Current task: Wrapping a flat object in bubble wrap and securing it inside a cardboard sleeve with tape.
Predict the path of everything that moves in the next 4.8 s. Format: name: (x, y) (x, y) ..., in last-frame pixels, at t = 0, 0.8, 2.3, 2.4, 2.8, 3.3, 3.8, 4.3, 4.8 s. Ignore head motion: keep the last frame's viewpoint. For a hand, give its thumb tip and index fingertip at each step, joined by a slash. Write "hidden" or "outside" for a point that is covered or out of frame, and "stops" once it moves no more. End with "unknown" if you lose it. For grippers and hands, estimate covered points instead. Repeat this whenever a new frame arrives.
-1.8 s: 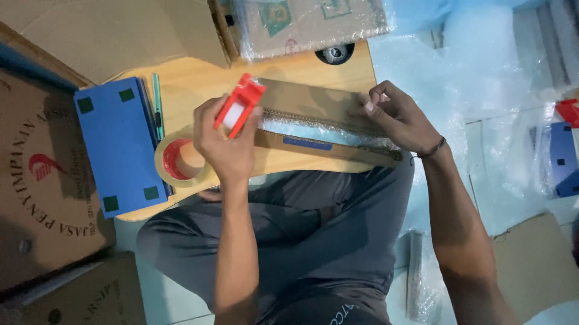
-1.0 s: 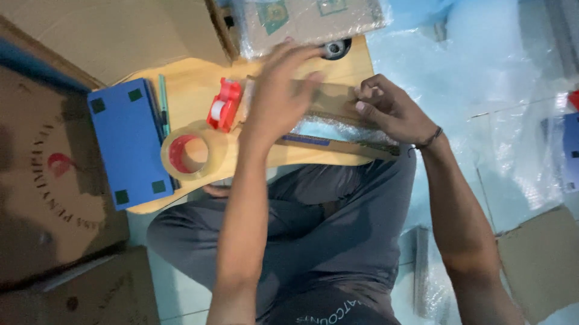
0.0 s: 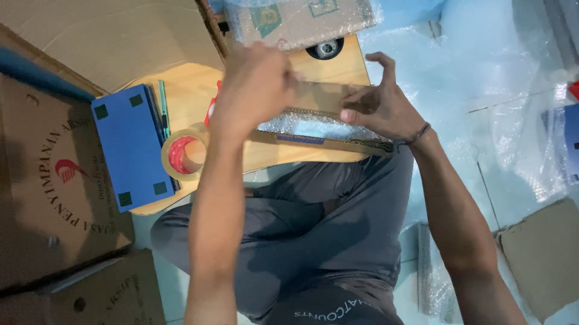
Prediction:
cardboard sleeve with bubble-wrapped item: (315, 117) (311, 117) (310, 117) (311, 118) (313, 118) (314, 116) (311, 116) (307, 114) (302, 110)
strip of clear tape: hidden hidden hidden hidden hidden hidden (303, 116) (291, 125) (290, 127)
left hand: (293, 78)/(276, 81) (279, 110)/(287, 119) (297, 103)/(310, 105) (303, 78)/(320, 86) (299, 102)/(313, 102) (293, 116)/(304, 116) (295, 117)/(303, 118) (288, 130)/(300, 137) (288, 137)/(298, 151)
right hand: (341, 117)/(370, 58) (308, 137)/(312, 106) (308, 132)/(327, 110) (308, 135)/(326, 113) (316, 132)/(321, 102) (316, 136)/(325, 108) (314, 141)/(311, 101) (309, 136)/(309, 100) (303, 127)/(306, 103)

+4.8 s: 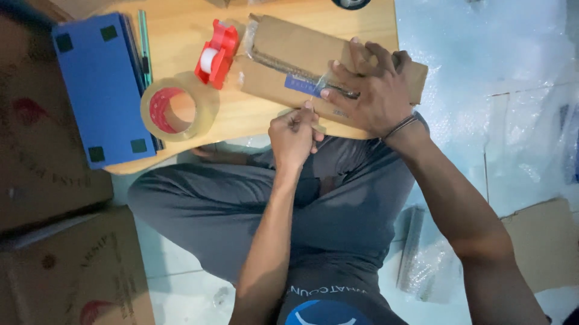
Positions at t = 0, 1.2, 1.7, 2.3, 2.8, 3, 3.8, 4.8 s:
cardboard sleeve with bubble-wrapped item: (328, 74) (327, 73) (342, 87) (344, 82) (334, 84) (334, 84) (341, 91) (346, 96)
strip of clear tape: (312, 93) (313, 95) (333, 99) (332, 92) (319, 99) (319, 101) (344, 98) (326, 111)
left hand: (308, 106)/(317, 123) (311, 108)/(315, 134) (318, 108)/(332, 118) (328, 102)/(321, 111) (309, 108)/(310, 116) (309, 111)/(311, 123) (345, 84)/(338, 90) (346, 85)/(339, 82)
right hand: (326, 95)/(333, 67) (327, 136)/(341, 65) (342, 127)/(356, 75) (348, 124)/(362, 73) (322, 136)/(349, 81) (320, 130)/(349, 80) (316, 135)/(363, 75) (331, 116)/(347, 89)

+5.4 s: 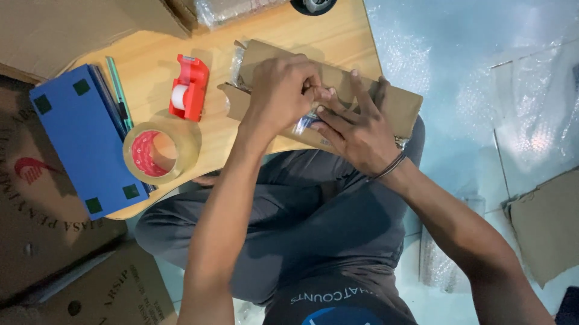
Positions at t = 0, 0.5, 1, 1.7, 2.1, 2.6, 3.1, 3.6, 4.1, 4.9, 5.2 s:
red tape dispenser: (188, 88) (188, 88) (188, 88) (188, 88) (188, 88) (267, 107) (302, 105) (301, 109) (298, 109) (284, 140) (284, 141)
strip of clear tape: (304, 122) (302, 121) hidden hidden (309, 104) stops
strip of clear tape: hidden hidden hidden hidden hidden hidden hidden hidden (340, 100) (328, 118) (324, 119)
left hand: (325, 91)/(314, 91) (322, 88)/(303, 80) (320, 126)/(315, 113) (316, 119)/(313, 100) (216, 84)/(181, 66) (269, 132)/(258, 98) (305, 122)/(295, 98) (301, 123)/(297, 103) (297, 124)/(288, 103) (289, 151)/(275, 133) (288, 151)/(274, 135)
right hand: (316, 128)/(321, 111) (316, 128)/(314, 96) (319, 120)/(322, 106) (309, 119)/(309, 85) (314, 116)/(311, 85) (317, 111)/(309, 89) (331, 99)/(319, 78) (322, 106)/(317, 92) (352, 92)/(351, 106) (340, 101)/(355, 114) (328, 107)/(349, 114)

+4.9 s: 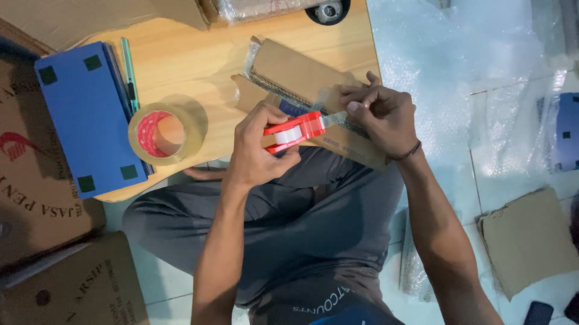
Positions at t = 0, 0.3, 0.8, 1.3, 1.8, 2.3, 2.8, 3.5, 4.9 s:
red tape dispenser: (294, 132) (293, 134) (286, 137) (290, 143) (197, 164) (239, 123) (226, 129) stops
cardboard sleeve with bubble-wrapped item: (323, 99) (323, 98) (322, 98) (326, 100) (328, 101) (330, 102) (327, 96) (326, 95) (336, 95)
strip of clear tape: (336, 118) (333, 119) (330, 120) (336, 119) (357, 104) (369, 103) (382, 90) (377, 83) hidden
left hand: (296, 144)/(286, 125) (295, 144)/(285, 126) (289, 148)/(276, 131) (298, 156)/(275, 134) (210, 177)/(160, 163) (250, 131)/(226, 117) (333, 119)/(318, 101) (331, 112)/(314, 90) (341, 97)/(332, 93)
right hand: (349, 104)/(361, 118) (339, 107)/(357, 116) (340, 104)/(355, 115) (339, 105)/(354, 117) (355, 102)/(357, 108) (399, 92)/(364, 92) (399, 99)/(375, 93) (347, 126)/(406, 81) (329, 129)/(366, 95)

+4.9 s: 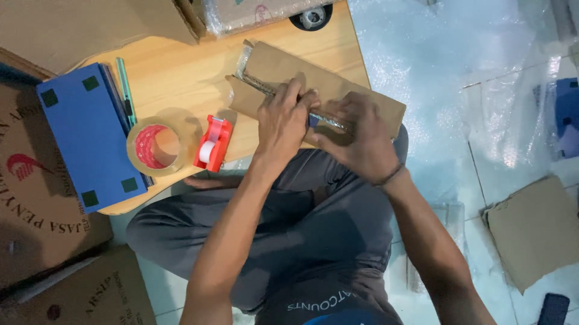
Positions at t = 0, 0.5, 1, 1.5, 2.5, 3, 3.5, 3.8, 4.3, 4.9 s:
cardboard sleeve with bubble-wrapped item: (315, 102) (305, 102) (300, 102) (303, 102) (304, 106) (308, 108) (305, 112) (303, 110) (301, 109) (314, 114)
strip of clear tape: hidden (358, 146) (373, 132) (345, 144) (305, 160) (318, 167) hidden hidden hidden (330, 138)
left hand: (321, 103)/(312, 100) (311, 98)/(309, 96) (313, 97)/(308, 101) (319, 114)/(308, 103) (313, 98)/(301, 109) (310, 101)/(305, 103) (310, 101)/(301, 108) (309, 100)/(300, 111) (303, 110)/(298, 113) (330, 96)/(304, 110)
right hand: (312, 135)/(342, 99) (359, 161)/(346, 148) (378, 136)/(373, 132) (397, 97)/(379, 78) (311, 187)/(306, 168) (311, 202)/(317, 176) (408, 65)/(408, 28) (403, 70)/(400, 34) (384, 103)/(362, 79) (337, 164)/(328, 144)

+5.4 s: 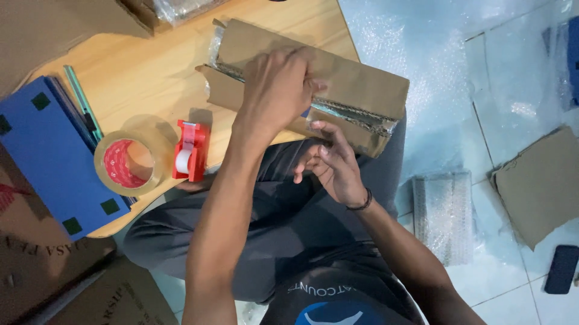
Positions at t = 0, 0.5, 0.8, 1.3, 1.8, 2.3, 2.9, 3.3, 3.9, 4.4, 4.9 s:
cardboard sleeve with bubble-wrapped item: (305, 88) (305, 89) (304, 86) (304, 86) (302, 82) (305, 89) (303, 89) (302, 92) (305, 96) stops
strip of clear tape: (317, 116) (319, 116) (321, 132) (316, 119) (317, 115) (321, 115) (324, 112) (322, 109) (324, 97) stops
left hand: (320, 81)/(302, 79) (329, 82)/(316, 55) (331, 79)/(302, 63) (330, 78)/(302, 63) (331, 77)/(302, 67) (326, 75)/(298, 66) (322, 76)/(295, 68) (322, 79)/(294, 71) (295, 52)/(293, 70) (267, 81)/(271, 97) (321, 119)/(318, 89)
right hand: (321, 147)/(313, 123) (323, 146)/(311, 125) (322, 158)/(314, 147) (316, 143)/(304, 145) (316, 138)/(309, 137) (324, 140)/(322, 132) (334, 130)/(320, 131) (335, 125)/(321, 128) (341, 128)/(337, 128) (336, 131)/(339, 124) (321, 186)/(334, 166)

